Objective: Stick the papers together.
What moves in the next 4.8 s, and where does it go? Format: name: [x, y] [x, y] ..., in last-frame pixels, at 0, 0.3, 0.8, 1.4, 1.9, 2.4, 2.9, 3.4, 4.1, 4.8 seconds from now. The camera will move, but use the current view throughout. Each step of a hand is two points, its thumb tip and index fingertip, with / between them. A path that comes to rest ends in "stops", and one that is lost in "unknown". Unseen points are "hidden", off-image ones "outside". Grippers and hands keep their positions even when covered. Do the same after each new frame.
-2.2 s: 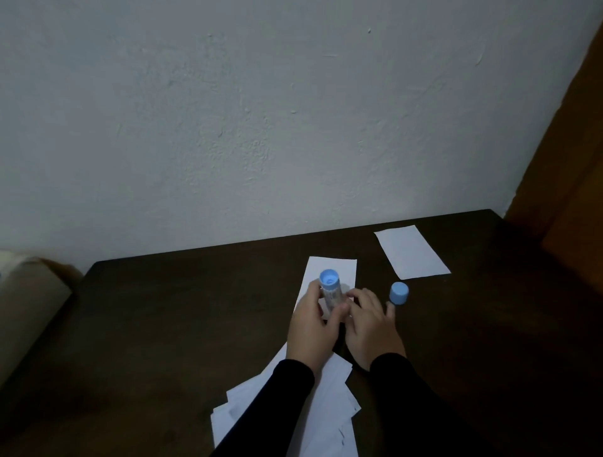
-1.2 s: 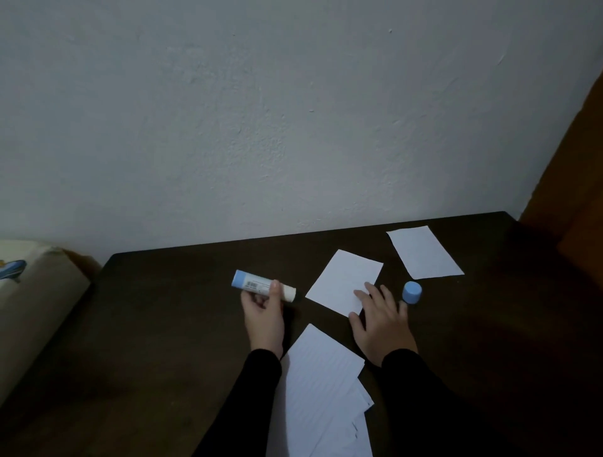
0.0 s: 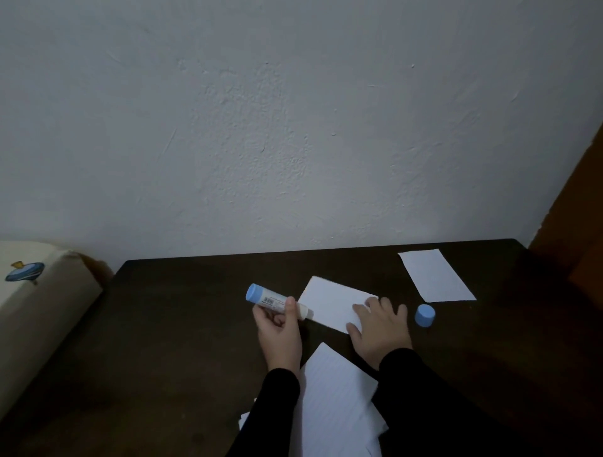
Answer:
white and blue glue stick: [278, 302] [280, 301] [322, 305] [316, 299] [284, 300] [281, 294] [268, 299] stops
small white paper sheet: [337, 306] [337, 305] [336, 307] [338, 309] [342, 305] [341, 315] [344, 316] [362, 329] stops
small white paper sheet: [435, 275] [435, 275] [435, 275] [435, 275] [435, 275] [435, 275] [435, 275] [435, 275] [424, 274] [339, 301]
left hand: [291, 299]/[274, 293] [294, 298]/[279, 292] [337, 317]/[327, 301] [323, 313]/[312, 287] [285, 301]/[273, 285] [290, 298]/[286, 298] [279, 309]/[252, 294] [331, 325]/[325, 303] [330, 324]/[323, 304] [310, 304]/[296, 286]
right hand: [348, 321]/[356, 305] [359, 319]/[358, 299] [354, 345]/[352, 324] [350, 341]/[352, 320] [344, 347]/[354, 330] [345, 339]/[349, 321] [340, 336]/[350, 320] [389, 285]/[391, 279] [438, 294]/[446, 289] [371, 304]/[363, 303]

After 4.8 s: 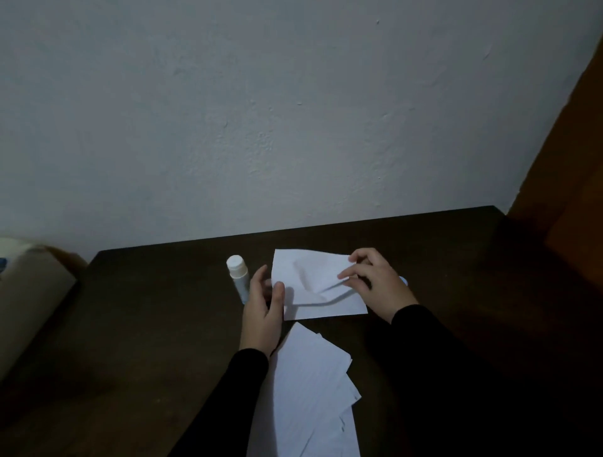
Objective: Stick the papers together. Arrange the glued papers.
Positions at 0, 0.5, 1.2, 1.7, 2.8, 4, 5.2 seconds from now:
small white paper sheet: [314, 277] [324, 283] [323, 294] [324, 298] [324, 298] [324, 298] [304, 302]
left hand: [282, 282]/[270, 265] [290, 293]/[289, 286] [290, 300]/[297, 296] [290, 299]/[298, 295] [328, 292]/[312, 269] [297, 310]/[292, 283] [276, 381]/[259, 357]
right hand: [346, 279]/[338, 278] [349, 278]/[350, 266] [358, 295]/[353, 290] [357, 300]/[352, 298] [336, 298]/[332, 273] [340, 313]/[353, 284] [342, 308]/[340, 271]

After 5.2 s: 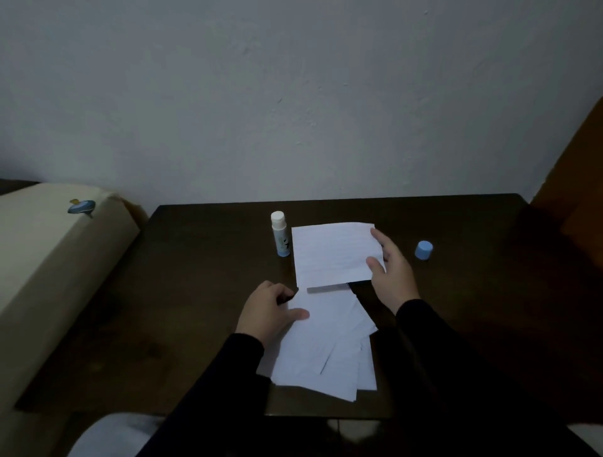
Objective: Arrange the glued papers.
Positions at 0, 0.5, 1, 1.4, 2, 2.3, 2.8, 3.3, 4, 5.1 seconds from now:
stack of white papers: [320, 341] [324, 332] [321, 330] [319, 330] [315, 285] [318, 266] [334, 271] [334, 262] [329, 256] [345, 247]
left hand: [310, 311]/[296, 293] [315, 316]/[293, 294] [317, 332]/[279, 317] [318, 347]/[292, 329] [319, 302]/[305, 287] [329, 289]/[304, 270] [317, 276]/[310, 247] [317, 270]/[312, 259] [315, 265]/[305, 251] [290, 242]/[264, 230]
right hand: [369, 259]/[370, 230] [338, 313]/[344, 279] [340, 370]/[348, 296] [338, 364]/[357, 297] [355, 300]/[395, 276] [346, 277]/[353, 262] [345, 273]/[353, 250] [344, 265]/[350, 254] [343, 267]/[345, 253] [360, 262]/[364, 249]

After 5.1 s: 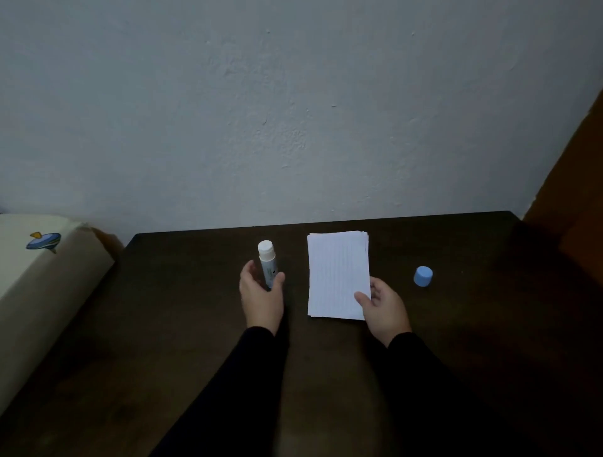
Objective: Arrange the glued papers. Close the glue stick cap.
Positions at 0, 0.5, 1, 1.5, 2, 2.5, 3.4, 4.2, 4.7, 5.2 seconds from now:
white and blue glue stick: [269, 265] [282, 268] [288, 287] [332, 323] [347, 320] stops
stack of white papers: [339, 275] [357, 281] [360, 286] stops
left hand: [280, 273]/[251, 260] [292, 277]/[279, 266] [300, 297]/[290, 284] [330, 331]/[323, 330] [332, 336]/[326, 325] [332, 339]/[323, 321] [323, 324]/[329, 336] [333, 338]/[326, 323] stops
right hand: [357, 293]/[361, 277] [377, 292]/[379, 284] [350, 292]/[352, 276] [333, 322]/[335, 309] [349, 312]/[348, 307] [354, 314]/[355, 302] stops

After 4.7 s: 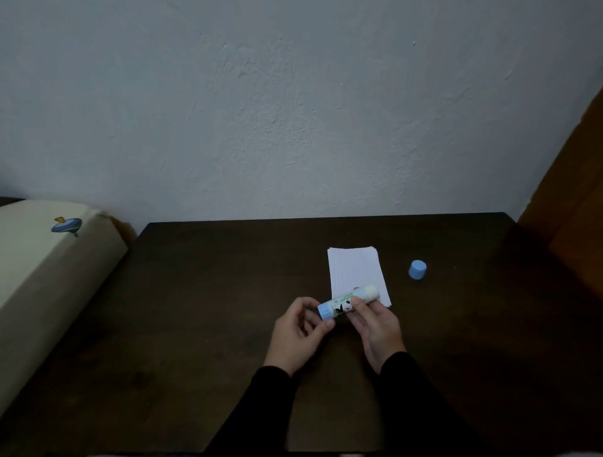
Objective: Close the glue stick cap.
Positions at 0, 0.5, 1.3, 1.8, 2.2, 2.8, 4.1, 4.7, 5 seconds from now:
left hand: [333, 321]/[323, 308] [332, 319]/[324, 308] [323, 311]/[325, 314] [330, 317]/[325, 313] [333, 324]/[323, 312] [331, 319]/[323, 312] [326, 308]/[327, 322] [325, 309]/[329, 320] [333, 319]/[325, 310]

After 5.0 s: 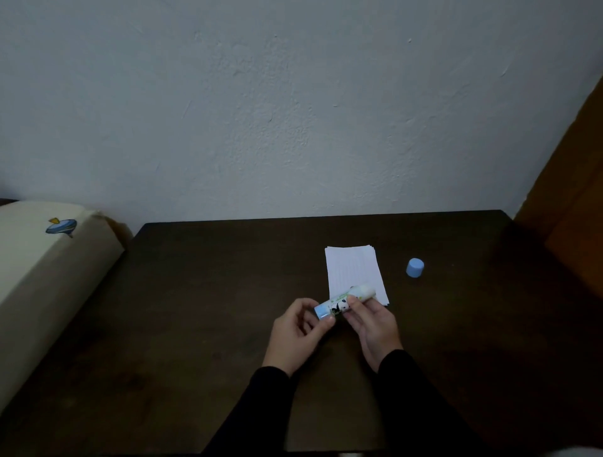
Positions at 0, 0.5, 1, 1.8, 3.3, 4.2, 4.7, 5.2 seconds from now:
white and blue glue stick: [344, 302] [345, 302] [311, 292] [315, 294] [324, 309] [324, 309] [328, 309] [329, 312]
blue glue stick cap: [415, 268] [415, 268] [415, 268] [398, 282] [348, 293] [349, 292] [354, 291] [356, 299]
left hand: [331, 318]/[322, 309] [323, 309]/[326, 315] [310, 299]/[317, 310] [312, 299]/[317, 320] [322, 310]/[321, 320] [321, 311]/[321, 316] [323, 311]/[324, 314] [324, 315]/[325, 315]
right hand: [349, 298]/[347, 290] [347, 299]/[344, 292] [379, 274]/[377, 267] [393, 284]/[394, 270] [354, 287]/[349, 280] [354, 286]/[344, 280] [346, 289]/[343, 288] [351, 286]/[345, 300]

